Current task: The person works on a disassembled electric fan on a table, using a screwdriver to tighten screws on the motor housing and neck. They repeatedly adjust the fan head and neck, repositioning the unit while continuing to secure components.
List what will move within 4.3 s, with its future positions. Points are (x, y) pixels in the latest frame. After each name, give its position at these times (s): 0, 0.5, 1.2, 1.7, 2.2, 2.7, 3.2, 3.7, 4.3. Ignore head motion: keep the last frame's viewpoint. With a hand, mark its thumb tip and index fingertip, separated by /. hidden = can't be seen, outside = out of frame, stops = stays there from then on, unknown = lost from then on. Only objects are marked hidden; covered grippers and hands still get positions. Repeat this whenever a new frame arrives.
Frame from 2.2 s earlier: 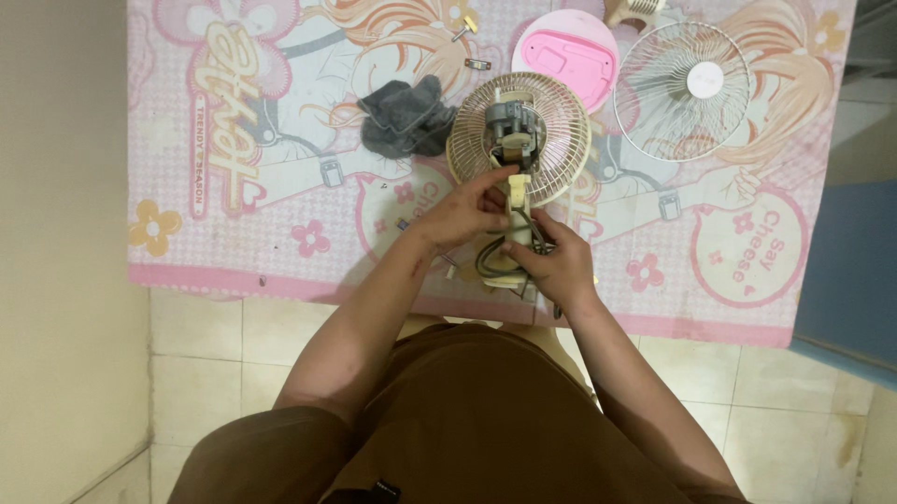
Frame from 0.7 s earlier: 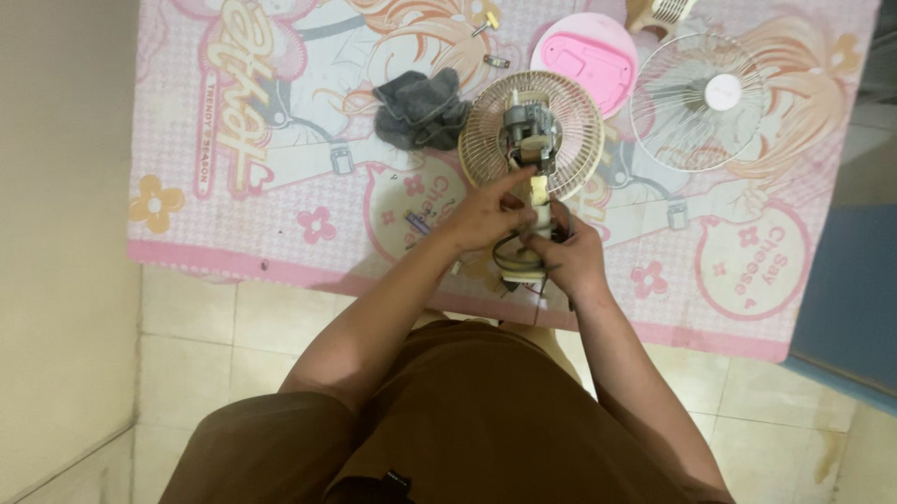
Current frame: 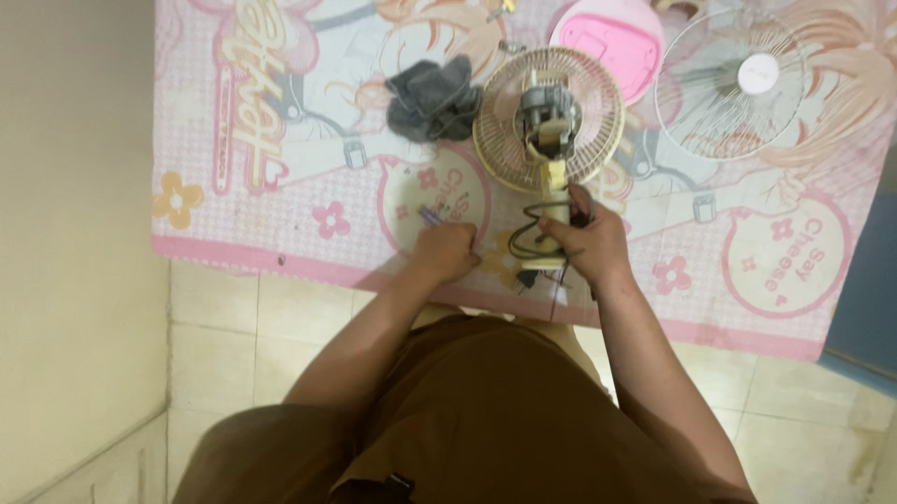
cream electric fan with exposed motor and cord: (551, 148) (548, 137) (552, 124) (550, 121) (542, 149) (540, 135) (538, 150) stops
bolt with yellow knob: (505, 6) (505, 6) outside (515, 127) (519, 235) (509, 210) (504, 181) (509, 179) (512, 178)
left hand: (477, 257)/(467, 247) (478, 92)/(479, 86) (505, 6)/outside (511, 141)/(512, 125) (519, 243)/(545, 229) (507, 215)/(518, 197) (501, 190)/(505, 170) (505, 187)/(509, 169) (505, 186)/(504, 180)
right hand: (541, 224)/(556, 188) (544, 205)/(572, 173) (550, 189)/(571, 163) (541, 187)/(560, 169) (586, 213)/(573, 195) (559, 191)/(562, 171) (535, 214)/(556, 185) (550, 203)/(555, 183) (548, 205)/(549, 193)

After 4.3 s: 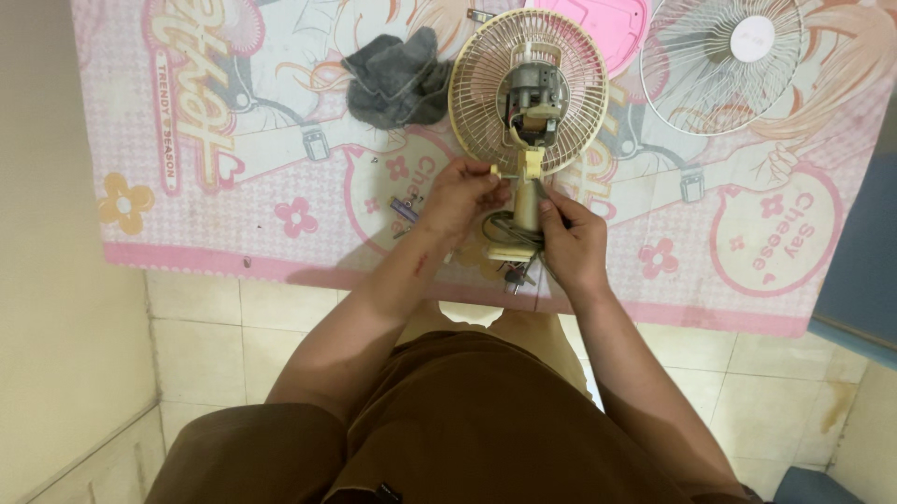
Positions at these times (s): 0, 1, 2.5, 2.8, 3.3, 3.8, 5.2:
cream electric fan with exposed motor and cord: (533, 134) (534, 98) (529, 84) (527, 88) (540, 120) (555, 160) (540, 150)
bolt with yellow knob: (499, 171) (495, 140) (481, 122) (478, 130) (477, 151) hidden hidden
left hand: (492, 178)/(491, 169) (492, 145)/(495, 125) (527, 172)/(481, 104) (524, 178)/(470, 111) (508, 209)/(471, 135) (500, 207)/(514, 131) (502, 173)/(508, 140)
right hand: (540, 203)/(541, 186) (508, 190)/(517, 164) (554, 141)/(560, 118) (651, 31)/(607, 56) (642, 106)/(611, 76) (606, 208)/(573, 177) (514, 167)/(518, 153)

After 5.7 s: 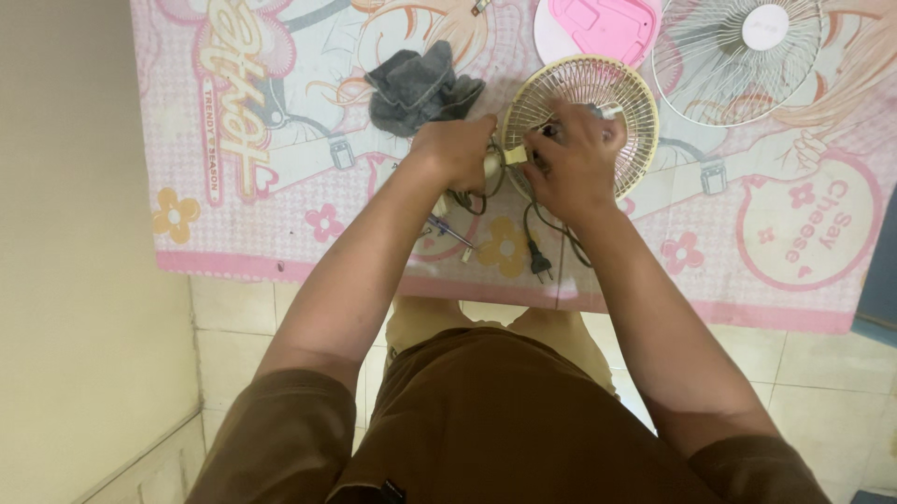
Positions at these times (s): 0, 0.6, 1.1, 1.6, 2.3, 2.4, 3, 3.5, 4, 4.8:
cream electric fan with exposed motor and cord: (548, 146) (550, 149) (554, 140) (548, 134) (551, 141) (552, 136) (553, 121) (557, 124) (521, 135) (537, 142)
left hand: (479, 188)/(484, 132) (482, 190)/(492, 136) (500, 196)/(508, 160) (499, 199)/(500, 154) (507, 234)/(504, 173) (499, 231)/(504, 177) (501, 230)/(486, 137) (496, 228)/(491, 143) (447, 239)/(474, 150) (446, 167)/(448, 154)
right hand: (527, 172)/(530, 147) (663, 159)/(616, 167) (652, 138)/(631, 157) (616, 152)/(604, 149) (626, 150)/(634, 127) (635, 154)/(649, 126) (646, 178)/(671, 127) (645, 170)/(662, 127) (616, 168)/(626, 118) (653, 159)/(656, 109)

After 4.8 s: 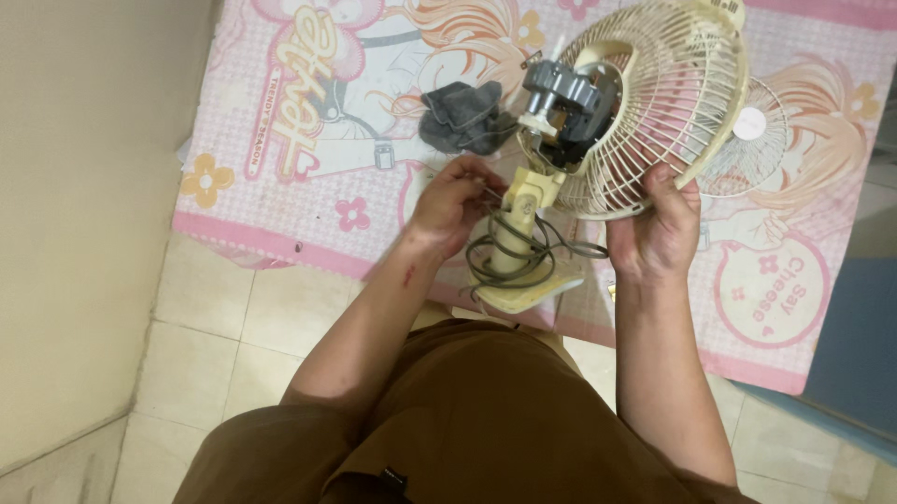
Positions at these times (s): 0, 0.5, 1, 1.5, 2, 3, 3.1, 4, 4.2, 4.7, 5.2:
cream electric fan with exposed motor and cord: (575, 151) (582, 143) (588, 146) (594, 154) (592, 156) (587, 167) (595, 164) (597, 160) (599, 161) (591, 174) (592, 174)
bolt with yellow knob: (491, 193) hidden hidden hidden hidden hidden hidden hidden hidden hidden (515, 228)
left hand: (480, 186)/(484, 175) (537, 251)/(535, 231) (531, 245)/(528, 198) (524, 261)/(538, 186) (533, 263)/(537, 159) (548, 250)/(551, 178) (542, 253)/(547, 173) (528, 248)/(543, 198) (534, 273)/(545, 182) (534, 257)/(552, 191) (509, 247)/(536, 194)
right hand: (659, 167)/(660, 138) (673, 162)/(676, 134) (683, 161)/(681, 138) (704, 156)/(695, 140) (698, 166)/(695, 141) (690, 169)/(684, 143) (702, 161)/(697, 143) (708, 149)/(701, 127) (712, 154)/(706, 128) (711, 167)/(698, 146) (711, 168)/(701, 144)

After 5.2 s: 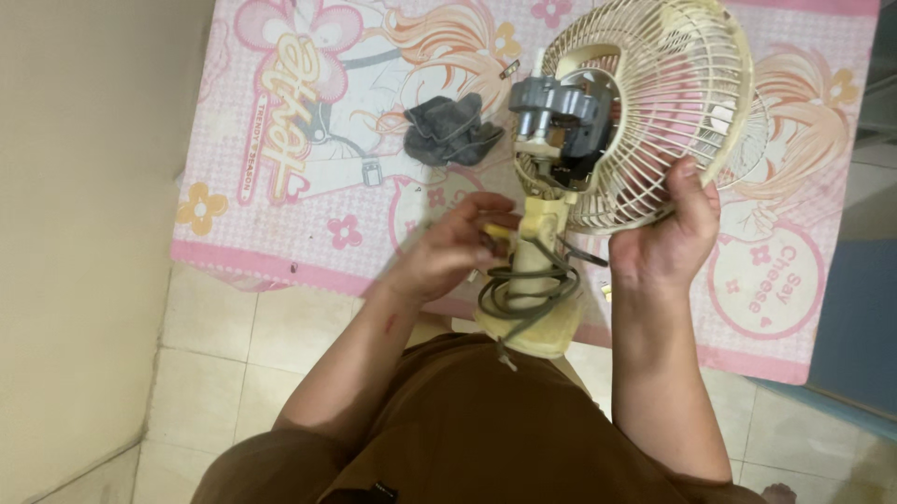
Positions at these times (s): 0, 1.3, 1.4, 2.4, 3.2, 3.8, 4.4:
cream electric fan with exposed motor and cord: (570, 174) (579, 177) (575, 175) (573, 168) (529, 193) (511, 233) (506, 218)
bolt with yellow knob: (498, 232) (513, 218) (506, 215) (503, 207) (490, 221) (509, 239) (517, 251)
left hand: (493, 252)/(517, 197) (504, 231)/(507, 204) (506, 222)/(499, 210) (535, 262)/(501, 188) (504, 232)/(508, 206) (512, 247)/(521, 227) (515, 256)/(524, 238)
right hand: (686, 161)/(675, 137) (710, 160)/(689, 121) (708, 161)/(692, 124) (673, 167)/(672, 143) (607, 183)/(585, 168) (564, 219)/(537, 212) (544, 241)/(560, 238)

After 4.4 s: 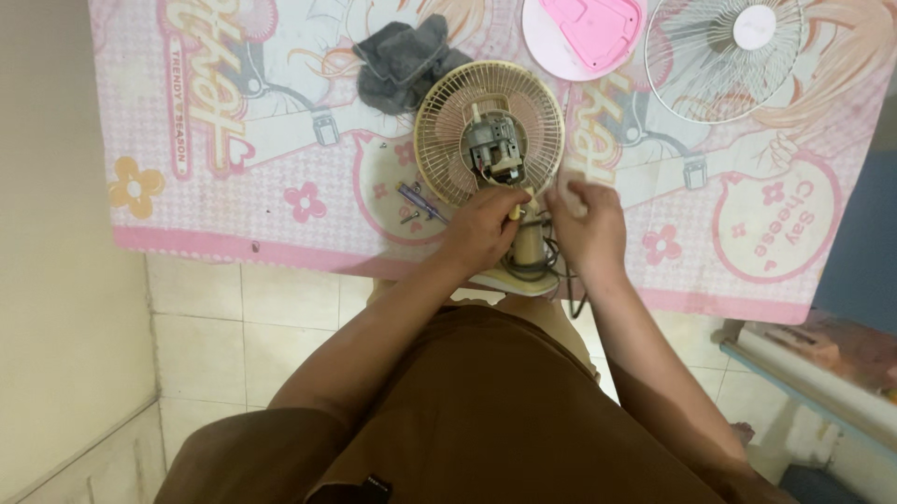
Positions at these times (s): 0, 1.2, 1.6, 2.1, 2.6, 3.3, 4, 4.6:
bolt with yellow knob: (517, 213) hidden hidden hidden (475, 230) (475, 226) (509, 211) hidden
left hand: (515, 218)/(525, 197) (495, 219)/(517, 186) (506, 223)/(519, 190) (506, 233)/(514, 189) (466, 234)/(470, 219) (474, 229)/(473, 221) (505, 217)/(506, 205) (508, 227)/(523, 208)
right hand: (550, 195)/(570, 186) (508, 250)/(525, 242) (507, 253)/(530, 251) (507, 249)/(529, 252) (508, 245)/(524, 240) (517, 229)/(515, 235) (525, 215)/(517, 231) (514, 224)/(516, 238)

